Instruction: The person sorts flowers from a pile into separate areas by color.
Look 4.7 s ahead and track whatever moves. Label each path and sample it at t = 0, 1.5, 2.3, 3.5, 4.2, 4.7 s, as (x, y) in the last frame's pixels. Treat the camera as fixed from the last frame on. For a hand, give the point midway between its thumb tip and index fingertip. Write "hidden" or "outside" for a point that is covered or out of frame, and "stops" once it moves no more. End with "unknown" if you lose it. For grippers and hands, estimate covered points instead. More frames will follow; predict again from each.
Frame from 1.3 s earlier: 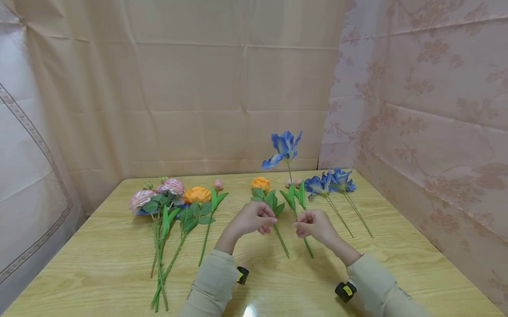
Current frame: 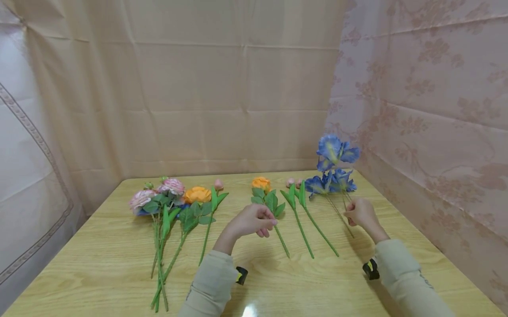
blue iris flower: (337, 164) hidden (343, 183) stops
left hand: (276, 222) (277, 227) (277, 228) (233, 216) (209, 221) (207, 228)

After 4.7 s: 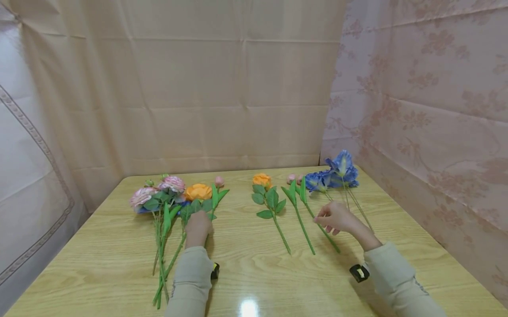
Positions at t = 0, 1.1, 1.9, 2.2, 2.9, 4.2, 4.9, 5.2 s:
pink tulip: (214, 209) (216, 195) (243, 181) (256, 179) (268, 180) (278, 176) (303, 183) (305, 191)
left hand: (208, 226) (210, 216) (244, 212) (255, 214) (269, 218) (278, 218) (279, 222) (279, 224)
right hand: (316, 220) (313, 223) (300, 226) (290, 226) (271, 232) (283, 228) (308, 220) (314, 223)

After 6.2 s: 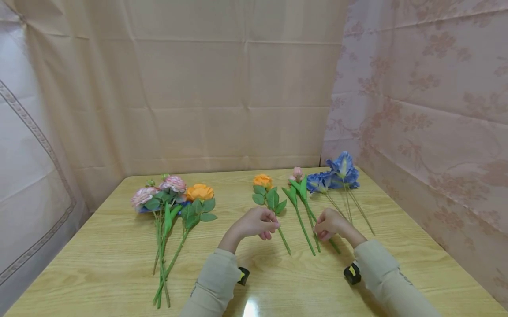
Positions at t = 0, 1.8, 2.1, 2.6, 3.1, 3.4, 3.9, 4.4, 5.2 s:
orange rose: (190, 223) (190, 223) (192, 222) (192, 220) (188, 202) (192, 195) (210, 191) (226, 191) (256, 191)
right hand: (316, 231) (305, 233) (305, 234) (304, 234) (304, 234) (303, 234) (302, 234) (298, 234) (275, 234)

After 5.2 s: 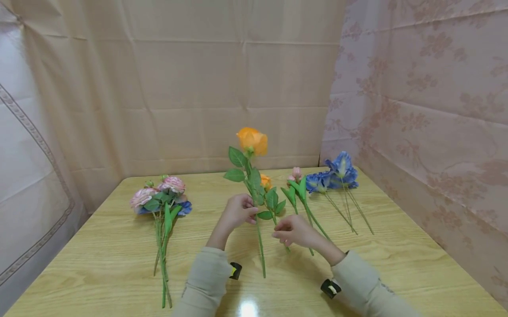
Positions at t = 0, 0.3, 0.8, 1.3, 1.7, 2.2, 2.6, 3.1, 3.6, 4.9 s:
orange rose: (255, 191) (259, 191) (261, 191) (270, 198) (276, 204) (281, 206) (281, 211) (282, 214) stops
left hand: (257, 209) (262, 210) (265, 210) (268, 211) (269, 213) (269, 214) (270, 215) (270, 217) (270, 218) (170, 219)
right hand: (274, 234) (267, 235) (268, 234) (275, 234) (282, 234) (289, 232) (288, 234) stops

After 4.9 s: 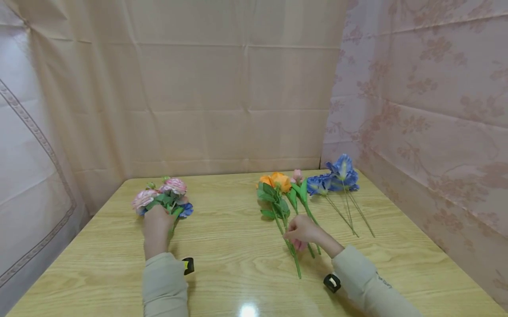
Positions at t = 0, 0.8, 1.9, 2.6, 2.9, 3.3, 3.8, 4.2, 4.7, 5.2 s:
pink peony sprig with two blooms: (159, 203) (158, 220) (155, 204) (176, 192) (192, 187) (214, 188) (232, 191) (239, 191) (240, 192) (240, 204)
left hand: (171, 220) (158, 232) (154, 223) (179, 205) (194, 202) (215, 201) (233, 205) (241, 207) (242, 207) (240, 211)
right hand: (288, 238) (286, 239) (287, 241) (285, 240) (282, 239) (272, 238) (257, 242) (249, 249) stops

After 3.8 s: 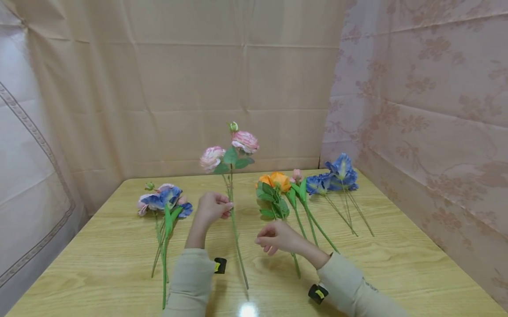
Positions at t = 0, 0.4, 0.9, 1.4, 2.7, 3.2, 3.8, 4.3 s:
pink peony sprig with two blooms: (231, 190) (238, 191) (239, 191) (240, 204) (236, 219) stops
left hand: (232, 204) (240, 206) (242, 206) (239, 211) (240, 215) (239, 215) (195, 209) (173, 223)
right hand: (257, 242) (248, 249) (249, 249) (249, 251) (244, 243) (246, 245) (247, 249) (248, 249)

